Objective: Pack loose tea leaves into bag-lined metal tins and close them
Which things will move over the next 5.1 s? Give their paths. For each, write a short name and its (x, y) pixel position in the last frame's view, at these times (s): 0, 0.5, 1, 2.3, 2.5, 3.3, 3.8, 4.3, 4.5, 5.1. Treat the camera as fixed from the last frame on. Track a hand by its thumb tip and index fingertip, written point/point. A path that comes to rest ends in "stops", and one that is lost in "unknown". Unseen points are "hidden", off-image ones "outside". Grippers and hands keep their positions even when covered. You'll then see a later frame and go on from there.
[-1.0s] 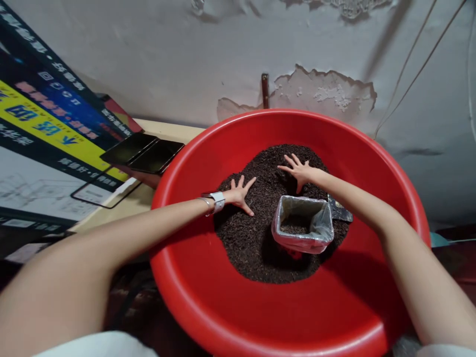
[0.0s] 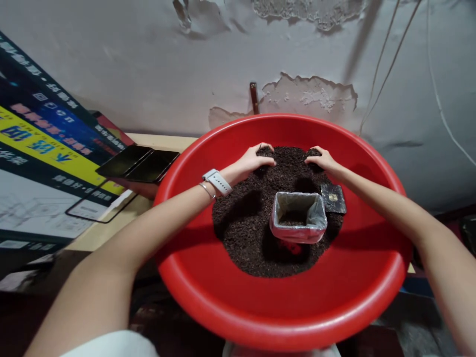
handful of dark tea leaves: (293, 218) (300, 179) (319, 154) (293, 216) (293, 216) (293, 216) (259, 164) (291, 176) (293, 179) (319, 160)
left hand: (276, 164)/(274, 153) (314, 197)/(317, 174) (315, 190)/(310, 193) (259, 144)/(249, 134) (248, 176)/(236, 165) (272, 200)/(259, 179) (269, 171)/(266, 165) (308, 194)/(300, 175) (309, 198)/(303, 178) (306, 189)/(309, 183)
right hand: (305, 161)/(307, 154) (313, 155)/(318, 150) (310, 158)/(315, 152) (303, 212)/(283, 197) (295, 169)/(289, 170) (289, 195)/(283, 173) (288, 172)/(289, 170) (310, 156)/(312, 158) stops

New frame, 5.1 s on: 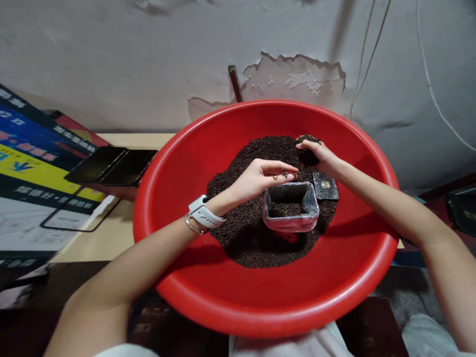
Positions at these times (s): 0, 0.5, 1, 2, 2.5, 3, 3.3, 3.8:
handful of dark tea leaves: (307, 147) (300, 155) (297, 163) (290, 209) (266, 161) (273, 152) (271, 140) (294, 163)
left hand: (294, 179)/(297, 172) (243, 145)/(245, 131) (242, 143)/(243, 131) unknown
right hand: (297, 146)/(300, 145) (296, 166)/(284, 157) (293, 178)/(282, 169) (296, 160)/(306, 153) (266, 169)/(274, 156) (284, 161)/(288, 153) (302, 148)/(307, 143) (302, 146)/(306, 140)

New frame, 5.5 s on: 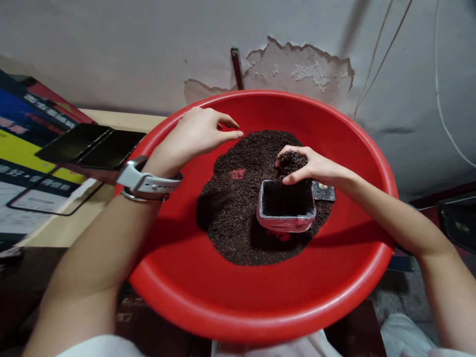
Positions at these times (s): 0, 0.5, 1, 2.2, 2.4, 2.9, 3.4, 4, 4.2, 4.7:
handful of dark tea leaves: (292, 163) (291, 183) (286, 206) (286, 206) (271, 146) (282, 148) (290, 174) (314, 147) (308, 154) (298, 167)
left hand: (243, 134)/(242, 133) (235, 128)/(229, 124) (241, 141)/(235, 131) (274, 157)/(265, 152) (278, 149)/(273, 143) (298, 163)/(291, 147) (308, 193)/(303, 179) (309, 193)/(307, 178) (291, 147)/(286, 154) (259, 110)/(263, 125)
right hand: (284, 182)/(280, 167) (286, 198)/(268, 181) (286, 142)/(289, 139) (265, 163)/(270, 153) (270, 156)/(272, 149) (302, 153)/(304, 154) (305, 150)/(306, 152) (305, 151)/(306, 153) (300, 164)/(297, 155) (291, 187)/(284, 167)

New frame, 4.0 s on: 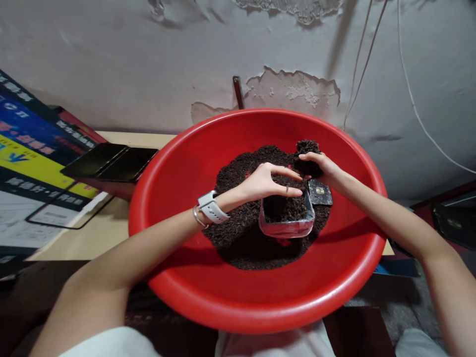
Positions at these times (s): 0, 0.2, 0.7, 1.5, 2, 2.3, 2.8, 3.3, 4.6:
clear plastic liner bag: (286, 213) (286, 213) (286, 213) (286, 213) (286, 213) (286, 213) (286, 208) (290, 203) (297, 206)
handful of dark tea leaves: (307, 154) (302, 160) (293, 172) (287, 204) stops
left hand: (303, 193)/(301, 181) (285, 154)/(281, 161) (257, 125)/(261, 137) (263, 137)/(262, 145) (262, 171)/(256, 169) (272, 196)/(268, 201) (274, 197)/(263, 198) (271, 209)/(256, 212) (248, 211)/(226, 227)
right hand: (299, 158)/(300, 160) (294, 169)/(292, 161) (287, 189)/(280, 173) (284, 179)/(282, 163) (293, 167)/(292, 157) (292, 190)/(298, 190) (298, 195)/(303, 191) (311, 208)/(312, 193) (352, 185)/(346, 175)

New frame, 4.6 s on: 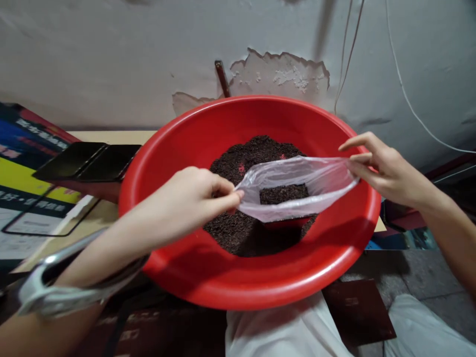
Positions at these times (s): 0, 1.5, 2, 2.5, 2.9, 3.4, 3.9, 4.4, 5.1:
clear plastic liner bag: (292, 188) (284, 186) (286, 199) (292, 200) (294, 204) (300, 204) (304, 206) (304, 205) hidden
dark rectangular tin lid: hidden hidden hidden hidden hidden hidden (318, 151) (329, 156) (287, 199)
right hand: (344, 164)/(338, 155) (292, 189)/(273, 173) (291, 190)/(295, 194) (296, 191)/(295, 178) (301, 187)/(306, 194) unknown

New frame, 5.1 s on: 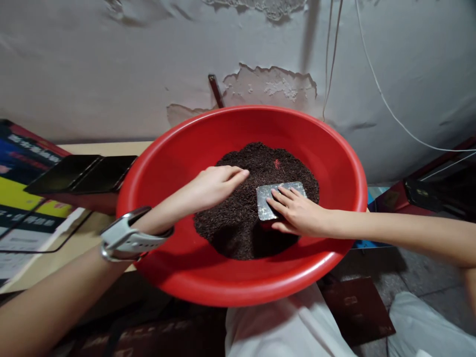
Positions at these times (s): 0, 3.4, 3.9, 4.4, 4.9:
red metal tea tin: (104, 184) (104, 184) (104, 184) (114, 195) outside
left hand: (249, 176)/(247, 180) outside/(475, 284) outside/(328, 356) (128, 197)/(121, 186) (35, 217)/(14, 217)

